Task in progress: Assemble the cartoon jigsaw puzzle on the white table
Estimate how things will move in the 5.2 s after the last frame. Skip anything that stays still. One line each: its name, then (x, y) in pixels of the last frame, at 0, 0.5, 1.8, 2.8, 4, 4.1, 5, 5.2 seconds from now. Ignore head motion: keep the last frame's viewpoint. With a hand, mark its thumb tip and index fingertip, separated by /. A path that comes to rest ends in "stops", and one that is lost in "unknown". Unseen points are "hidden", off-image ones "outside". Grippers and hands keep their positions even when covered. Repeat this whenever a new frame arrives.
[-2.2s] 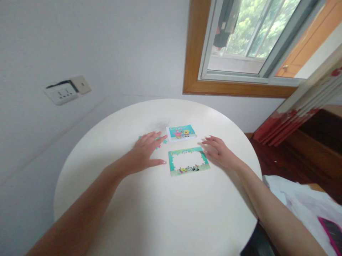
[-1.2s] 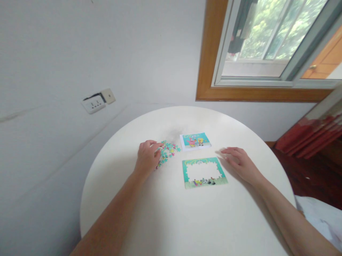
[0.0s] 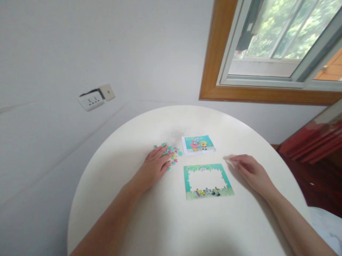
left hand: (169, 162)/(173, 154) (159, 157)/(164, 154) (155, 156)/(152, 156) (160, 162)/(154, 162) (158, 160)/(153, 166) (163, 159)/(160, 163) (160, 158)/(161, 160) (158, 165)/(164, 165)
right hand: (236, 163)/(231, 161) (236, 163)/(231, 161) (236, 164)/(231, 161) (237, 164)/(232, 161) (235, 163)/(231, 160) (235, 163)/(231, 160) (188, 146)/(181, 148) (180, 145)/(173, 146)

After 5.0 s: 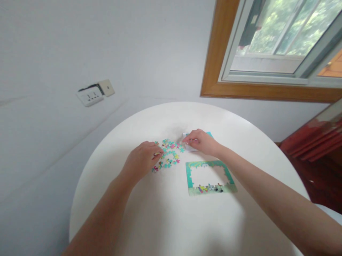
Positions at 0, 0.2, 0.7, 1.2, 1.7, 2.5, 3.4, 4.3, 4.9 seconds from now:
left hand: (161, 154)/(163, 156) (159, 161)/(165, 161) (152, 151)/(159, 149) (157, 152)/(163, 151) stops
right hand: (189, 142)/(183, 144) (181, 141)/(175, 142) (169, 140)/(165, 137) (173, 139)/(169, 141) (170, 143)/(168, 140) (171, 143)/(168, 141) (172, 142)/(166, 137) (173, 142)/(170, 139) (172, 142)/(165, 142)

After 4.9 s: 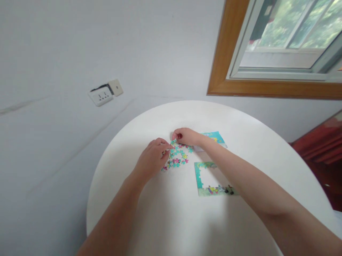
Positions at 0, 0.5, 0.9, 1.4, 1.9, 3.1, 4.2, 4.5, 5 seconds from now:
teal and white puzzle piece: (174, 139) (195, 139) (214, 162) (212, 168) stops
left hand: (167, 151)/(173, 149) (173, 153)/(179, 150) (204, 173)/(213, 165) (206, 176)/(213, 166) (207, 176)/(212, 167) (208, 178)/(214, 170) stops
right hand: (180, 142)/(173, 141) (199, 141)/(196, 139) (222, 160)/(215, 161) (215, 166)/(211, 166) (220, 167)/(216, 166) (219, 170)/(217, 169) (220, 169)/(217, 169) stops

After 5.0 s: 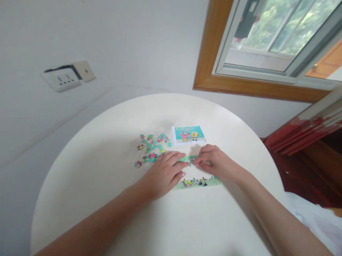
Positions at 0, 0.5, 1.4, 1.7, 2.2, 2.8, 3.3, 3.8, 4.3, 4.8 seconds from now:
left hand: (183, 173)/(190, 166) (181, 169)/(188, 160) (135, 139)/(137, 134) (138, 140)/(140, 134) (140, 140)/(141, 136) (144, 140)/(141, 137) (138, 138)/(138, 138) (144, 141)/(144, 141) (146, 144)/(144, 144) (144, 145)/(142, 146)
right hand: (198, 164)/(194, 166) (200, 157)/(194, 158) (204, 151)/(198, 153) stops

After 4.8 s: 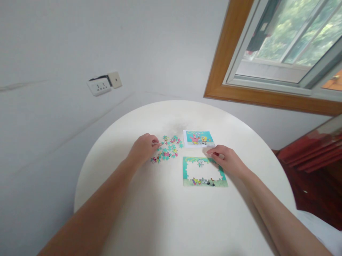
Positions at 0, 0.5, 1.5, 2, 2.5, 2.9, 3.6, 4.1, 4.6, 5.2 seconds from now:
red and teal puzzle piece: hidden hidden (164, 142) (164, 138) (179, 140) (210, 159) (202, 167) (202, 170) stops
left hand: (159, 144)/(157, 145) (159, 145)/(159, 145) (161, 143)/(161, 145) (159, 142)/(161, 144) (175, 143)/(176, 145) (188, 162)/(196, 156) (195, 175)/(200, 163) stops
right hand: (214, 155)/(208, 154) (183, 151)/(178, 147) (168, 143)/(166, 143) (168, 141)/(164, 140) (180, 138)/(181, 144) (211, 157)/(211, 162) (202, 165)/(203, 166) (208, 161)/(207, 162) (207, 168)/(201, 167) (208, 169)/(204, 168)

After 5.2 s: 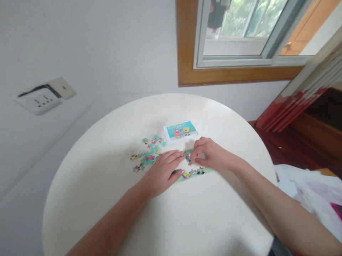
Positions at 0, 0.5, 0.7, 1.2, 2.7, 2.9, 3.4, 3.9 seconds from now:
yellow multicolored puzzle piece: hidden hidden hidden hidden (136, 164) (137, 164) (139, 164) (146, 162)
left hand: (183, 171)/(187, 159) (183, 170)/(187, 158) (183, 171)/(190, 162) (159, 150)/(166, 144) (140, 169)/(140, 165) (141, 169)/(142, 165) (142, 170)/(142, 166) (146, 166)/(146, 166)
right hand: (194, 160)/(191, 161) (196, 157)/(193, 159) (197, 155)/(193, 158) (198, 152)/(194, 154) (201, 143)/(196, 144) stops

